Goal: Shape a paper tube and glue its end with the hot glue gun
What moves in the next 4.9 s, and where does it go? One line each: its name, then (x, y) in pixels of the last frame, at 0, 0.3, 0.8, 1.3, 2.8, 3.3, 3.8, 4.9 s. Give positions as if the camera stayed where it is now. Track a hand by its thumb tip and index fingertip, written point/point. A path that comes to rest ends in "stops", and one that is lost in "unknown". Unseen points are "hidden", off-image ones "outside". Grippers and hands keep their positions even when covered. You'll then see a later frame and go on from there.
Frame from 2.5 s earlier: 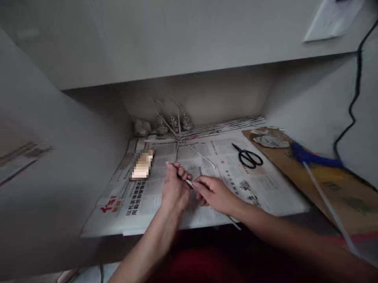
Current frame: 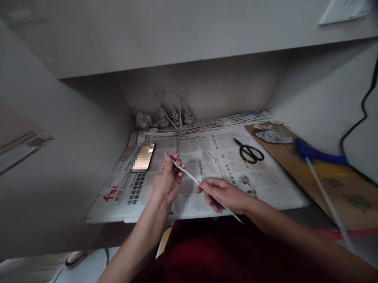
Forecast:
rolled newspaper tube with red stripes: (203, 186) (205, 187) (211, 193) (200, 177) (209, 187) (198, 182) (185, 186) (184, 185)
left hand: (168, 153)/(178, 156) (171, 155)/(179, 155) (179, 159)/(185, 160) (185, 161)/(189, 160) (182, 158)/(186, 157) (166, 153)/(170, 153) (142, 156)/(146, 154) (145, 160)/(150, 157)
right hand: (201, 184)/(200, 194) (202, 182)/(198, 196) (195, 176)/(196, 187) (195, 181)/(199, 184) (195, 173)/(193, 183) (205, 191)/(206, 194) (224, 206)/(222, 220) (235, 206)/(234, 225)

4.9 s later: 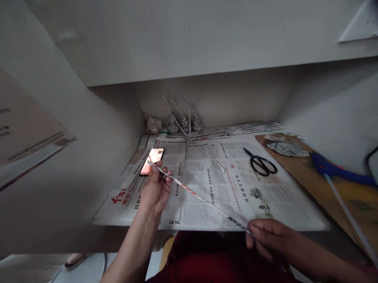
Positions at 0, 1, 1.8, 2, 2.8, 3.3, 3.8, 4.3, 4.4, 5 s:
rolled newspaper tube with red stripes: (194, 193) (194, 196) (197, 198) (201, 200) (207, 200) (208, 200) (220, 210) (218, 205) (208, 195) (229, 218)
left hand: (156, 165)/(161, 162) (154, 167)/(161, 164) (163, 168)/(169, 166) (165, 169)/(170, 167) (174, 174)/(179, 171) (179, 174)/(183, 171) (191, 177)/(194, 176) (189, 177)/(193, 176) (190, 177)/(194, 176) (196, 182)/(197, 178)
right hand: (248, 222)/(246, 243) (226, 218)/(224, 231) (208, 210)/(211, 218) (208, 209)/(212, 216) (210, 208)/(217, 215) (210, 201)/(214, 214) (213, 194)/(214, 211) (207, 199)/(211, 207) (206, 198)/(211, 204) (208, 192)/(210, 208)

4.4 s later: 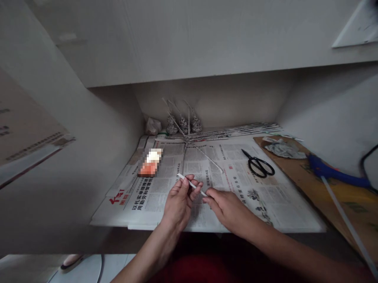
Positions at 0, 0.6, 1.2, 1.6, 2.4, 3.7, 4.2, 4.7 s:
rolled newspaper tube with red stripes: (206, 196) (226, 219) (207, 199) (209, 200) (209, 197) (208, 192) (207, 189) (230, 220)
left hand: (188, 178)/(192, 177) (194, 183)/(195, 179) (192, 183)/(194, 180) (194, 184)/(195, 180) (196, 184)/(198, 179) (199, 184)/(199, 180) stops
right hand: (203, 198)/(209, 205) (205, 193)/(208, 209) (203, 198)/(207, 207) (203, 202)/(206, 205) (204, 197)/(207, 204) (206, 194)/(209, 204) (207, 192)/(207, 202) (206, 189)/(207, 205)

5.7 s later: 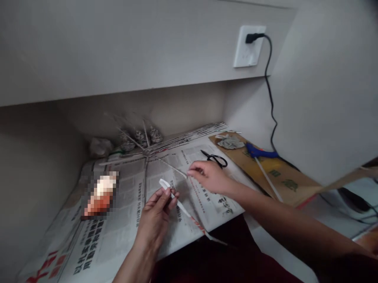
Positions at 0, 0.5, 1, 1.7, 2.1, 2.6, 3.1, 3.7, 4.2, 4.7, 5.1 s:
rolled newspaper tube with red stripes: (200, 226) (209, 235) (215, 230) (245, 236) (246, 235) (248, 233) (248, 234) (246, 232) (243, 229) (240, 233) (239, 223)
blue hot glue gun: (256, 152) (257, 153) (301, 158) (258, 206) (253, 203) (253, 204) (254, 201) (249, 209) (276, 168) (265, 160) (265, 162)
left hand: (170, 191)/(169, 188) (178, 189)/(176, 186) (189, 184)/(185, 178) (217, 186)/(208, 177) (216, 187)/(206, 178) (214, 187)/(205, 180) (212, 188)/(203, 180) (212, 191)/(202, 182) (206, 190)/(200, 184) (200, 195)/(197, 191) (203, 189)/(198, 187)
right hand: (191, 171)/(191, 174) (269, 159)/(261, 151) (304, 162)/(294, 172) (253, 219)/(244, 210) (251, 216)/(244, 209) (251, 217)/(254, 218) (252, 213)/(256, 212) (248, 222)/(254, 225) (281, 177)/(275, 165) (282, 164)/(266, 155) (231, 187)/(230, 189)

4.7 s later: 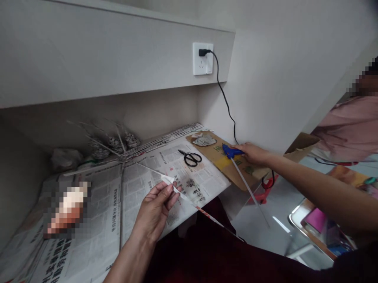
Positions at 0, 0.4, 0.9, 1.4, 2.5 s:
rolled newspaper tube with red stripes: (205, 213) (203, 205) (187, 206) (182, 206) (184, 216)
left hand: (171, 188)/(168, 185) (173, 183)/(170, 181) (153, 188)/(151, 187) (148, 191)/(147, 190) (147, 190)/(148, 188)
right hand: (242, 153)/(231, 147) (198, 177)/(199, 179) (160, 191)/(166, 204) (157, 201)/(163, 203) (155, 196)/(158, 207)

